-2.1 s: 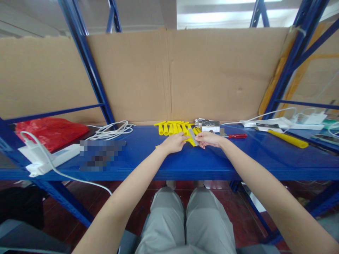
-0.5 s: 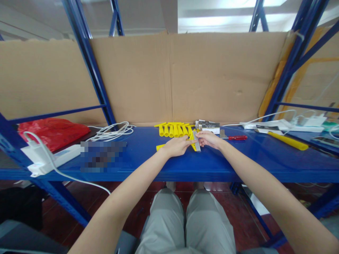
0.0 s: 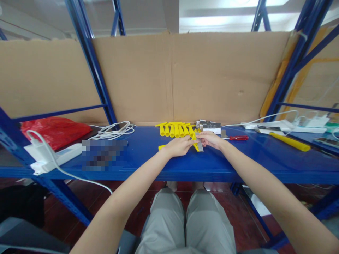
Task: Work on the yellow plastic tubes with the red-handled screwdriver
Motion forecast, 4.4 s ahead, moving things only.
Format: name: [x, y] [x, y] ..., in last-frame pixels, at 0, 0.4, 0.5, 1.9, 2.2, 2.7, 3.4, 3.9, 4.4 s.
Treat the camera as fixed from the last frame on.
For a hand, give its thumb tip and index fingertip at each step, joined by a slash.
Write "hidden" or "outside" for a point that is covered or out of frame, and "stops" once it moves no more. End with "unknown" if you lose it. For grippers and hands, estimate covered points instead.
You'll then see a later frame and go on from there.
small black and white blade box: [212, 130] [212, 130] [212, 130] [211, 126] [209, 127] [209, 125] [208, 120] [210, 121] [211, 121]
left hand: [191, 145]/[199, 142] [191, 145]/[199, 140] [190, 144]/[197, 140] [188, 146]/[192, 144] stops
right hand: [194, 137]/[197, 137] [193, 136]/[197, 138] [194, 133]/[197, 137] [209, 130]/[208, 131] [212, 128]/[210, 129] [208, 129]/[208, 130] [205, 125]/[205, 125] [207, 125]/[204, 122] [204, 132]/[207, 133]

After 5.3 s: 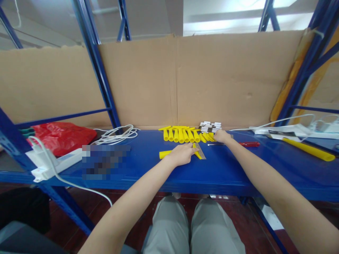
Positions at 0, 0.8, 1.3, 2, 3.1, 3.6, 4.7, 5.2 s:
yellow plastic clamp plate: hidden [204, 124] [202, 139] [201, 143] [198, 151] [201, 148] [196, 145] [196, 146]
left hand: [193, 152]/[199, 150] [194, 152]/[198, 151] [193, 152]/[198, 152] [192, 152]/[196, 151] [192, 153]/[196, 151] [193, 148]/[197, 147] [190, 146]/[196, 140] [189, 146]/[196, 139]
right hand: [214, 135]/[213, 137] [209, 120]/[210, 121] [204, 135]/[201, 136] [200, 142]/[204, 142] [196, 149]/[202, 146] [195, 141]/[200, 141] [195, 146]/[198, 146] [198, 149]/[199, 150]

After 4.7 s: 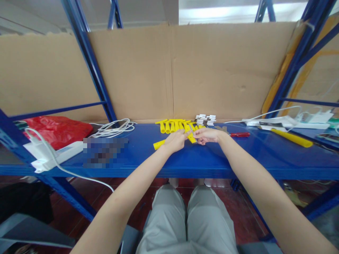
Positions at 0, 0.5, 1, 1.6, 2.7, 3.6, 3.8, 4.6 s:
yellow plastic scraper handle: [172, 141] [172, 141] [175, 144] [176, 144] stops
yellow plastic clamp plate: [191, 136] [191, 137] [195, 142] [197, 143] [199, 145] stops
left hand: [185, 138]/[191, 132] [184, 138]/[191, 131] [189, 142]/[194, 137] [191, 145]/[196, 141] stops
right hand: [190, 137]/[193, 137] [192, 140]/[194, 140] [212, 130]/[210, 132] [212, 131]/[211, 131] [213, 132]/[212, 132] [209, 132]/[211, 129] [210, 132]/[211, 130] [201, 127]/[200, 130]

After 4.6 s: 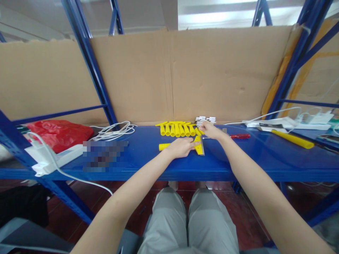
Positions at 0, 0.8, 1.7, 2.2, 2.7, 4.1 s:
yellow plastic clamp plate: [199, 147] [196, 145] [197, 146] [197, 146] [197, 147] [194, 139]
left hand: [193, 147]/[199, 143] [191, 145]/[197, 141] [191, 146]/[196, 142] [191, 146]/[196, 142] [192, 147]/[197, 143] [188, 141]/[192, 132]
right hand: [201, 128]/[200, 132] [195, 136]/[194, 137] [196, 136]/[196, 138] [197, 137]/[196, 138] [196, 137]/[196, 137] [190, 139]/[187, 138]

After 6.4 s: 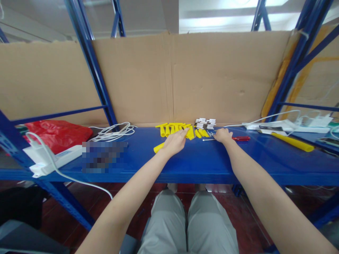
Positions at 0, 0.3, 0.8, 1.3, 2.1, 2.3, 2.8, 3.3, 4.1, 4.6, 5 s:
yellow plastic scraper handle: [173, 140] [173, 140] [173, 141] [173, 141] [172, 141] [172, 141] [175, 140] [183, 142] [178, 151] stops
yellow plastic clamp plate: [191, 132] [191, 132] [191, 132] [190, 133] [191, 133] [191, 133] [192, 131] [187, 122] [186, 136] stops
left hand: [182, 137]/[189, 128] [182, 137]/[189, 129] [183, 137]/[189, 129] [182, 137]/[189, 129] [183, 138]/[189, 129] [183, 138]/[189, 129] [187, 135]/[192, 128] [191, 124]/[189, 126] [190, 139]/[189, 139] stops
right hand: [215, 135]/[215, 134] [213, 136]/[216, 134] [213, 136]/[214, 133] [214, 136]/[213, 134] [216, 136]/[214, 137] [216, 137]/[215, 138] [216, 137]/[215, 135] [215, 133]/[212, 133] [196, 136]/[196, 137] [194, 138]/[193, 139] [193, 138]/[193, 139]

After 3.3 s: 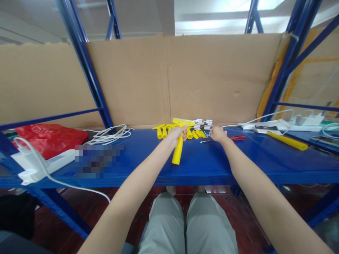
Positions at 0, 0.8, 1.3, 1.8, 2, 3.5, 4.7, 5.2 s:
yellow plastic scraper handle: [180, 144] [175, 152] stops
yellow plastic clamp plate: [184, 123] [183, 137] [184, 139] [185, 139] [185, 139] [183, 137] stops
left hand: [187, 125]/[185, 127] [187, 140]/[186, 140] [187, 141]/[187, 141] [188, 141]/[188, 141] [190, 141]/[189, 141] [188, 138]/[188, 138] [186, 139]/[186, 138] [187, 141]/[186, 140]
right hand: [212, 133]/[209, 133] [193, 137]/[193, 138] [191, 139]/[191, 140] [190, 139]/[190, 140] [190, 139]/[190, 140] [186, 138]/[188, 136] [228, 139]/[227, 138] [228, 141]/[225, 141]

